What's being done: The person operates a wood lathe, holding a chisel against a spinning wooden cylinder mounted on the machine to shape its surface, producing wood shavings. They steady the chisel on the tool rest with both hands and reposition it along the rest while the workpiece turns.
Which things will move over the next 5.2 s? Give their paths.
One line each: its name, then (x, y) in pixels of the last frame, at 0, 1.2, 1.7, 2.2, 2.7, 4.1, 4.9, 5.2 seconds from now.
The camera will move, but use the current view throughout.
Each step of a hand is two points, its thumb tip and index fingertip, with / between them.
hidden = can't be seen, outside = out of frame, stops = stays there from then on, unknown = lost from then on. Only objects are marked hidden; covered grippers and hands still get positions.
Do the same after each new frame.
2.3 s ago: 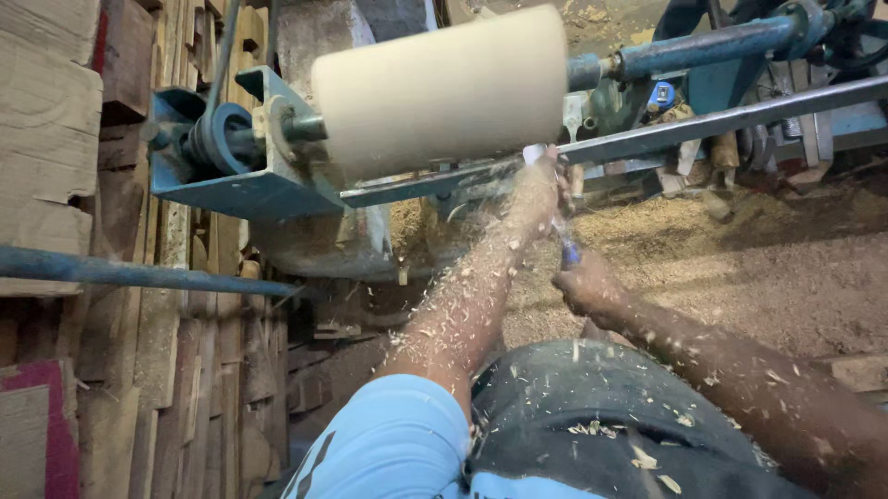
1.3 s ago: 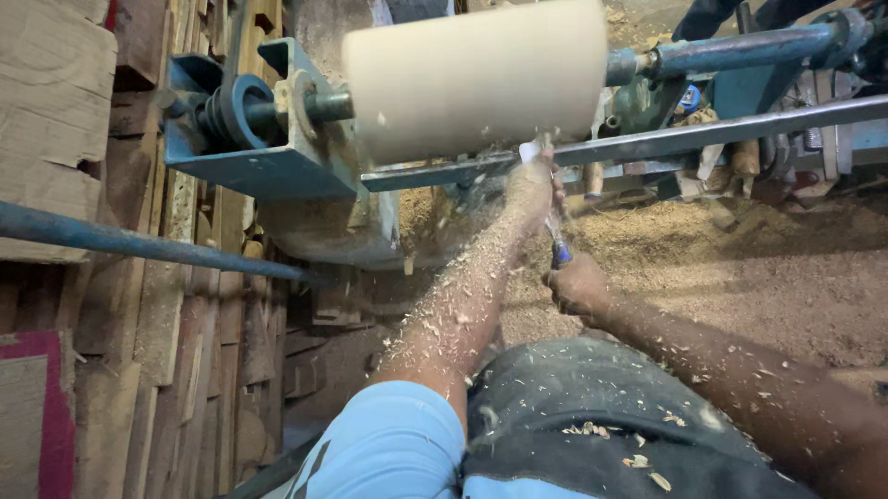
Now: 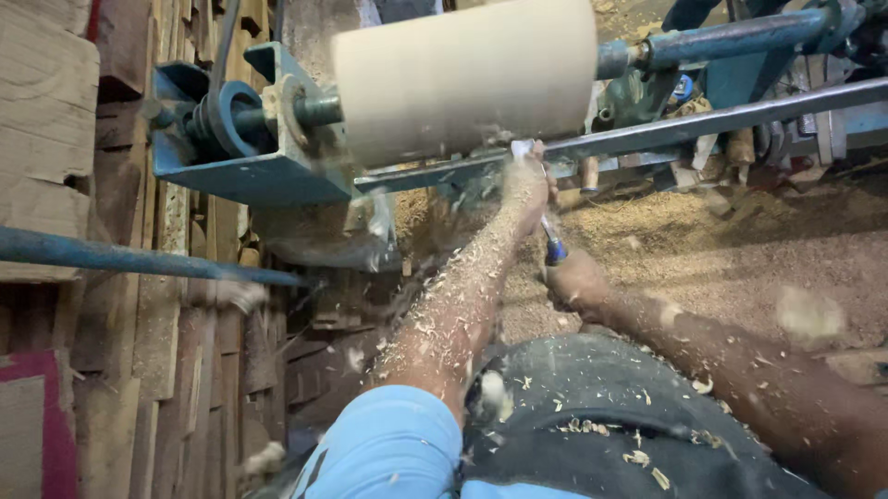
wood-turning chisel with blue-banded handle: (548, 231) (582, 229) (590, 228) (596, 225) (599, 227) (574, 230) (549, 236) (533, 238)
left hand: (539, 141)/(549, 166) (569, 132)/(577, 155) (585, 132)/(593, 154) (589, 127)/(595, 153) (589, 128)/(601, 155) (564, 145)/(570, 162) (533, 146)/(543, 174) (516, 148)/(525, 173)
right hand: (539, 275)/(548, 281) (565, 268)/(581, 275) (572, 264)/(583, 271) (581, 265)/(591, 279) (585, 264)/(595, 273) (561, 268)/(573, 279) (539, 274)/(547, 282) (524, 275)/(534, 278)

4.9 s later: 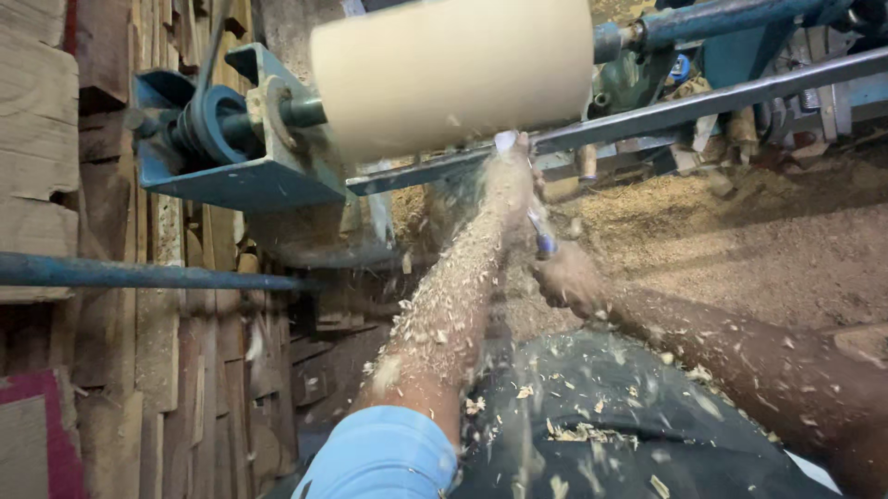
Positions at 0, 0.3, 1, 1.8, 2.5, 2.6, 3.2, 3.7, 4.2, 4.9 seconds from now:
wood-turning chisel with blue-banded handle: (540, 227) (523, 230) (542, 226) (560, 220) (589, 242) (575, 245) (587, 237) (585, 218) (593, 220) (607, 217)
left hand: (520, 134)/(532, 163) (502, 138)/(513, 163) (522, 134)/(537, 163) (534, 136)/(549, 154) (553, 155)/(573, 175) (543, 158)/(563, 180) (554, 150)/(576, 174) (556, 129)/(576, 153) (564, 120)/(584, 148) (579, 116)/(598, 146)
right hand: (531, 266)/(539, 274) (515, 268)/(526, 270) (530, 265)/(546, 276) (550, 264)/(565, 267) (669, 244)/(707, 193) (812, 159)/outside (588, 271)/(595, 271) (574, 262)/(589, 261) (580, 266)/(589, 265) (590, 262)/(606, 265)

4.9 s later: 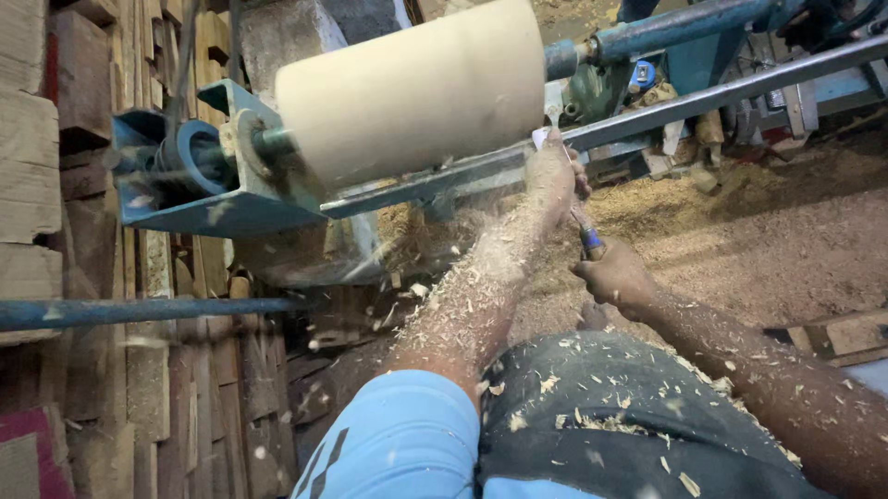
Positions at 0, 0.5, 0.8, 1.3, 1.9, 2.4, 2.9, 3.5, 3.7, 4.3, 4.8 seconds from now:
wood-turning chisel with blue-banded handle: (583, 225) (581, 222) (574, 225) (557, 229) (542, 233) (533, 234) (528, 236) (549, 229) (554, 231) (564, 228) (568, 231)
left hand: (550, 128)/(570, 156) (548, 128)/(570, 155) (542, 130)/(563, 155) (524, 134)/(546, 154) (511, 139)/(528, 167) (500, 146)/(518, 169) (495, 145)/(516, 171) (514, 139)/(537, 165) (519, 138)/(542, 167) (530, 134)/(553, 163) (526, 146)/(553, 166)
right hand: (570, 269)/(584, 271) (573, 270)/(584, 270) (564, 271)/(576, 270) (553, 276)/(563, 279) (535, 280)/(547, 279) (530, 280)/(538, 276) (518, 274)/(535, 278) (536, 269)/(554, 277) (541, 270)/(560, 276) (551, 268)/(564, 273) (559, 274)/(577, 273)

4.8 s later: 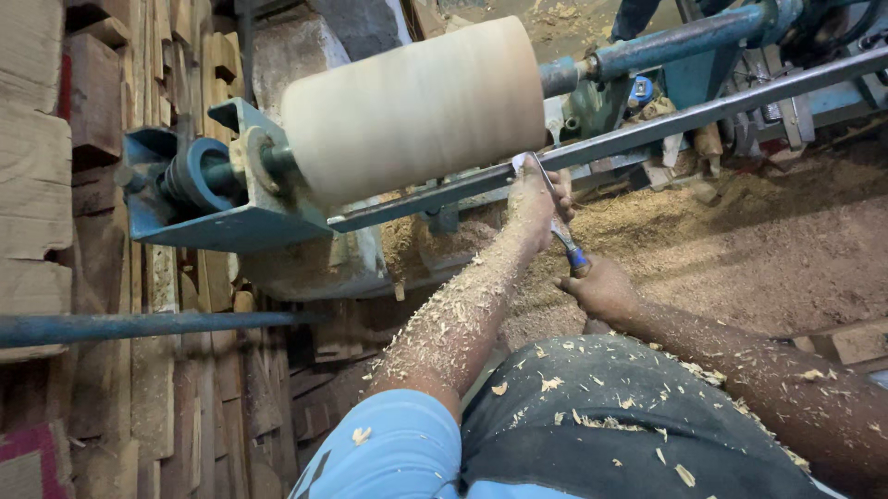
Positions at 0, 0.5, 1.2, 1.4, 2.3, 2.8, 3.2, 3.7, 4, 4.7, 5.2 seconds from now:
wood-turning chisel with blue-banded handle: (568, 241) (573, 235) (582, 233) (588, 232) (571, 236) (563, 238) (551, 243) (544, 246) (541, 242) (513, 252) (497, 252)
left hand: (526, 158)/(552, 177) (532, 147)/(563, 171) (544, 145)/(570, 169) (548, 142)/(576, 166) (534, 146)/(561, 173) (526, 150)/(554, 175) (519, 154)/(544, 179) (514, 158)/(539, 184) (509, 158)/(533, 184) (484, 164)/(507, 197) (474, 169)/(495, 196)
right hand: (559, 284)/(577, 283) (561, 278)/(576, 283) (569, 275)/(588, 279) (575, 274)/(591, 278) (559, 278)/(575, 277) (549, 280)/(565, 282) (539, 283)/(557, 289) (533, 286)/(549, 289) (531, 282)/(546, 284) (502, 292)/(516, 300) (484, 294)/(498, 301)

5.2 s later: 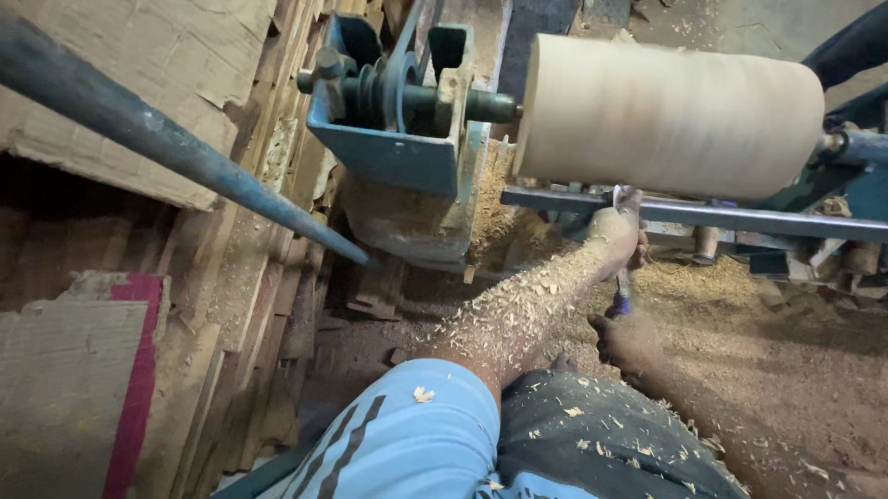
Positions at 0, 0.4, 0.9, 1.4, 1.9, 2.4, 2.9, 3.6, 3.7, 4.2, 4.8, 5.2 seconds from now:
wood-turning chisel with blue-banded handle: (623, 284) (612, 286) (594, 284) (582, 280) (572, 277) (563, 275) (554, 274) (538, 270) (537, 268) (538, 272) stops
left hand: (638, 193)/(643, 228) (629, 191)/(633, 228) (607, 189)/(611, 224) (590, 190)/(599, 222) (581, 185)/(590, 219) (571, 184)/(578, 216) (565, 182)/(572, 212) (547, 175)/(553, 208) (545, 176)/(552, 210) (553, 182)/(557, 212) (565, 183)/(568, 211) (555, 183)/(561, 214)
right hand: (590, 319)/(603, 332) (582, 318)/(594, 330) (567, 316)/(580, 323) (556, 316)/(569, 328) (546, 307)/(559, 327) (537, 306)/(549, 318) (530, 305)/(540, 316) (515, 302)/(526, 316) (512, 300)/(523, 315) (513, 301)/(524, 311) (525, 302)/(536, 311) (518, 302)/(529, 312)

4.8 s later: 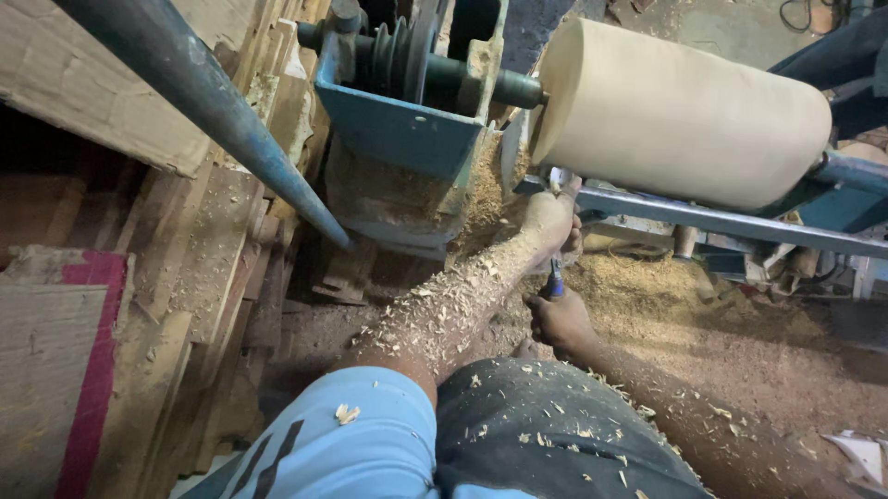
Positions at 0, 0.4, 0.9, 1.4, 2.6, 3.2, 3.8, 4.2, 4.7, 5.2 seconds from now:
wood-turning chisel with blue-banded handle: (555, 268) (548, 266) (540, 270) (535, 265) (547, 271) (607, 282) (568, 279) (561, 276) (547, 272) (538, 267)
left hand: (578, 182)/(577, 210) (565, 181)/(568, 212) (551, 180)/(559, 215) (547, 176)/(553, 208) (566, 182)/(566, 214) (571, 225)/(576, 248) (569, 197)/(582, 229) (570, 188)/(578, 228) (559, 178)/(564, 220) (545, 176)/(552, 216)
right hand: (527, 298)/(538, 307) (521, 298)/(531, 308) (514, 298)/(523, 307) (507, 293)/(520, 308) (521, 301)/(530, 310) (602, 311)/(616, 311) (540, 305)/(550, 317) (530, 305)/(542, 317) (520, 299)/(529, 310) (511, 296)/(523, 305)

